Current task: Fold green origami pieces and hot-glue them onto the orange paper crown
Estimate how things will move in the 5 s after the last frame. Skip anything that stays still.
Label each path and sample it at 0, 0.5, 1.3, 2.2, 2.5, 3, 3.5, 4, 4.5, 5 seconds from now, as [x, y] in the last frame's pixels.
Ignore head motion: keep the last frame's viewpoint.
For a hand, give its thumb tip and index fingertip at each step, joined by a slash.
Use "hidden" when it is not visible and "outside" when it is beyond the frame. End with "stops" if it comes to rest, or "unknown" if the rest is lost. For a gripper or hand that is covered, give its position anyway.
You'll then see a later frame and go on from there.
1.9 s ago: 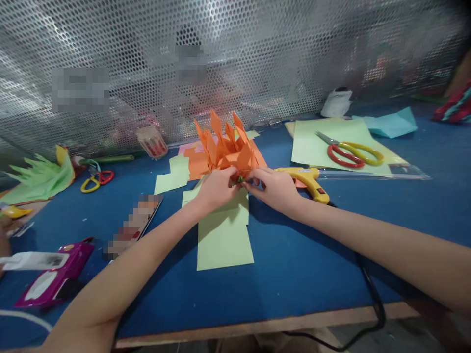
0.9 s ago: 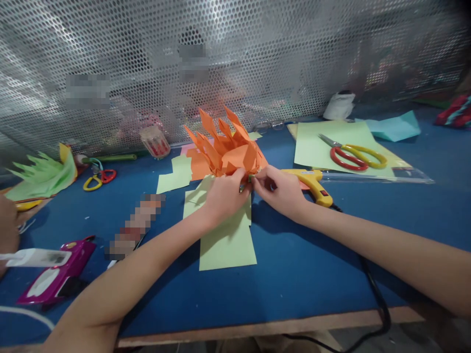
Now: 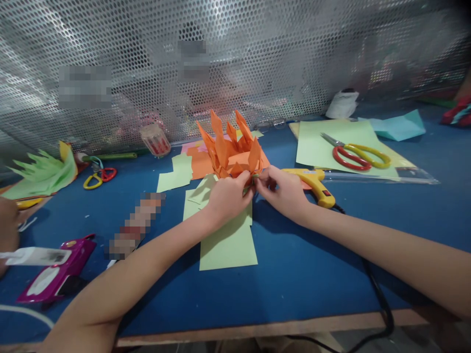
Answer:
orange paper crown: [231, 151] [232, 151] [231, 151] [231, 139] [231, 141] [238, 149] [242, 147] [245, 151] [233, 153] [231, 158]
folded green origami piece: [252, 180] [252, 179] [252, 179] [251, 179] [250, 179] [248, 182] [258, 177] [270, 169] [291, 182] [264, 201]
left hand: [250, 186]/[246, 185] [252, 187]/[246, 187] [248, 185]/[242, 182] [245, 182]/[238, 172] [246, 184]/[238, 172] [250, 189]/[233, 166] [260, 207]/[246, 172] [245, 180]/[240, 178] [239, 179]/[233, 175] [243, 173]/[250, 170]
right hand: [258, 181]/[265, 187] [257, 182]/[264, 187] [256, 182]/[264, 185] [258, 187]/[261, 188] [257, 188]/[261, 189] [257, 185]/[258, 187] [270, 171]/[268, 173] [276, 162]/[275, 163] [279, 172]/[282, 176] [265, 190]/[265, 190]

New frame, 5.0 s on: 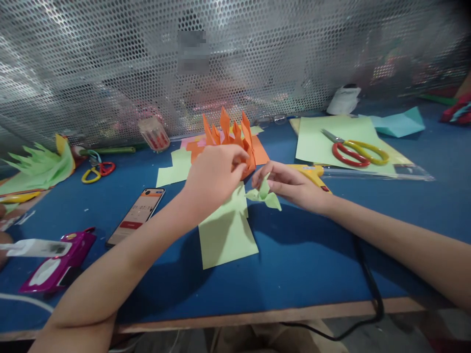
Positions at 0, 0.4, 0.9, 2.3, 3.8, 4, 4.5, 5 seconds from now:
folded green origami piece: [263, 194] [270, 206] [255, 221] [252, 223] [259, 213] [259, 217] [257, 218] [259, 210]
left hand: [243, 167]/[250, 164] [274, 193]/[276, 197] [262, 216]/[259, 217] [254, 216]/[254, 226] [254, 210]/[253, 205] [257, 214]/[256, 212] [256, 213]/[253, 218] [249, 207]/[246, 223]
right hand: [265, 183]/[264, 184] [274, 195]/[276, 197] [267, 211]/[261, 216] [269, 214]/[259, 221] [272, 197]/[269, 202] [270, 203]/[267, 209] [259, 215]/[258, 216] [262, 204]/[262, 205]

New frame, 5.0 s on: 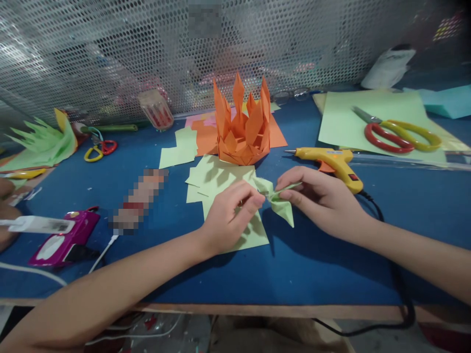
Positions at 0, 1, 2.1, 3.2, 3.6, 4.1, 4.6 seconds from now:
left hand: [265, 195]/[259, 213] [268, 196]/[262, 202] [276, 204]/[261, 205] [266, 205]/[265, 211] [253, 204]/[253, 215] [270, 198]/[254, 212] [268, 202]/[268, 203]
right hand: [279, 191]/[278, 192] [276, 196]/[278, 197] [279, 199]/[280, 201] [283, 195]/[272, 202] [280, 195]/[272, 202] [280, 191]/[274, 195] [278, 198]/[271, 201]

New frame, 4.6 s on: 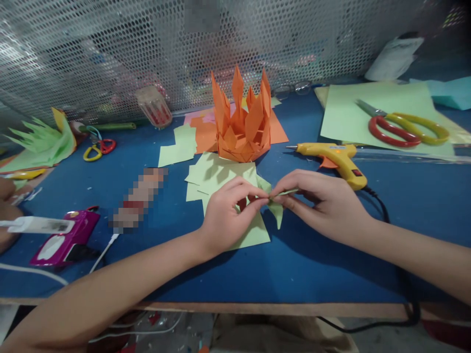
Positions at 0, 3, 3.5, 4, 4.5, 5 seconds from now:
orange paper crown: [242, 124] [242, 124] [242, 124] [242, 124] [227, 118] [228, 127]
folded green origami piece: [272, 201] [274, 181] stops
yellow hot glue gun: [339, 158] [338, 141] [422, 142] stops
right hand: [279, 195]/[272, 199] [311, 159]/[304, 162] [316, 182]/[317, 185] [299, 189]/[285, 198] unknown

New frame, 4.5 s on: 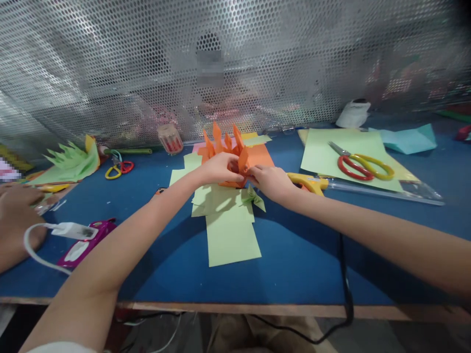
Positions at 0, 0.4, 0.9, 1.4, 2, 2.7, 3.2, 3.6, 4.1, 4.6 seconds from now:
orange paper crown: [228, 157] [229, 162] [219, 160] [207, 127] [230, 194] [251, 200] [229, 160] [240, 183] [239, 197] [239, 197]
folded green origami piece: [254, 199] [254, 199] [254, 199] [254, 199] [262, 211] [267, 205] [270, 201] stops
yellow hot glue gun: [311, 183] [311, 183] [311, 183] [311, 183] [311, 183] [310, 187] [312, 168] [325, 161] [341, 160] [346, 169]
left hand: [246, 181]/[249, 174] [239, 180]/[242, 166] [235, 187]/[246, 185] [225, 142]/[229, 125] [243, 195]/[233, 179] [244, 206]/[234, 197] [219, 157]/[229, 157] [261, 220]/[264, 189] [271, 251]/[259, 173] [226, 273]/[219, 252]

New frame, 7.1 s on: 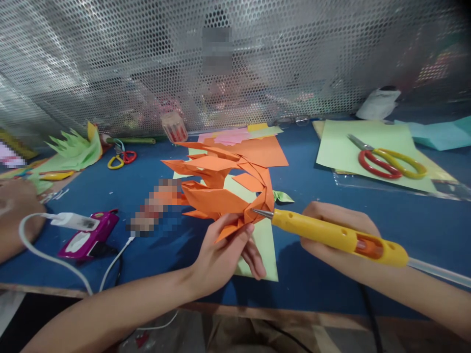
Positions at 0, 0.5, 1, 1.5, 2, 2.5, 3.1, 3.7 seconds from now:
left hand: [260, 222]/[255, 233] [259, 222]/[255, 233] [259, 221]/[253, 231] [256, 219]/[256, 226] [249, 218]/[256, 224] [258, 222]/[258, 225] [258, 221]/[257, 228] [249, 215]/[255, 218]
right hand: [301, 231]/[312, 237] [304, 229]/[321, 242] [308, 227]/[321, 239] [308, 226]/[320, 236] [310, 226]/[321, 237] [309, 227]/[328, 241] [311, 225]/[333, 239] [312, 224]/[327, 235]

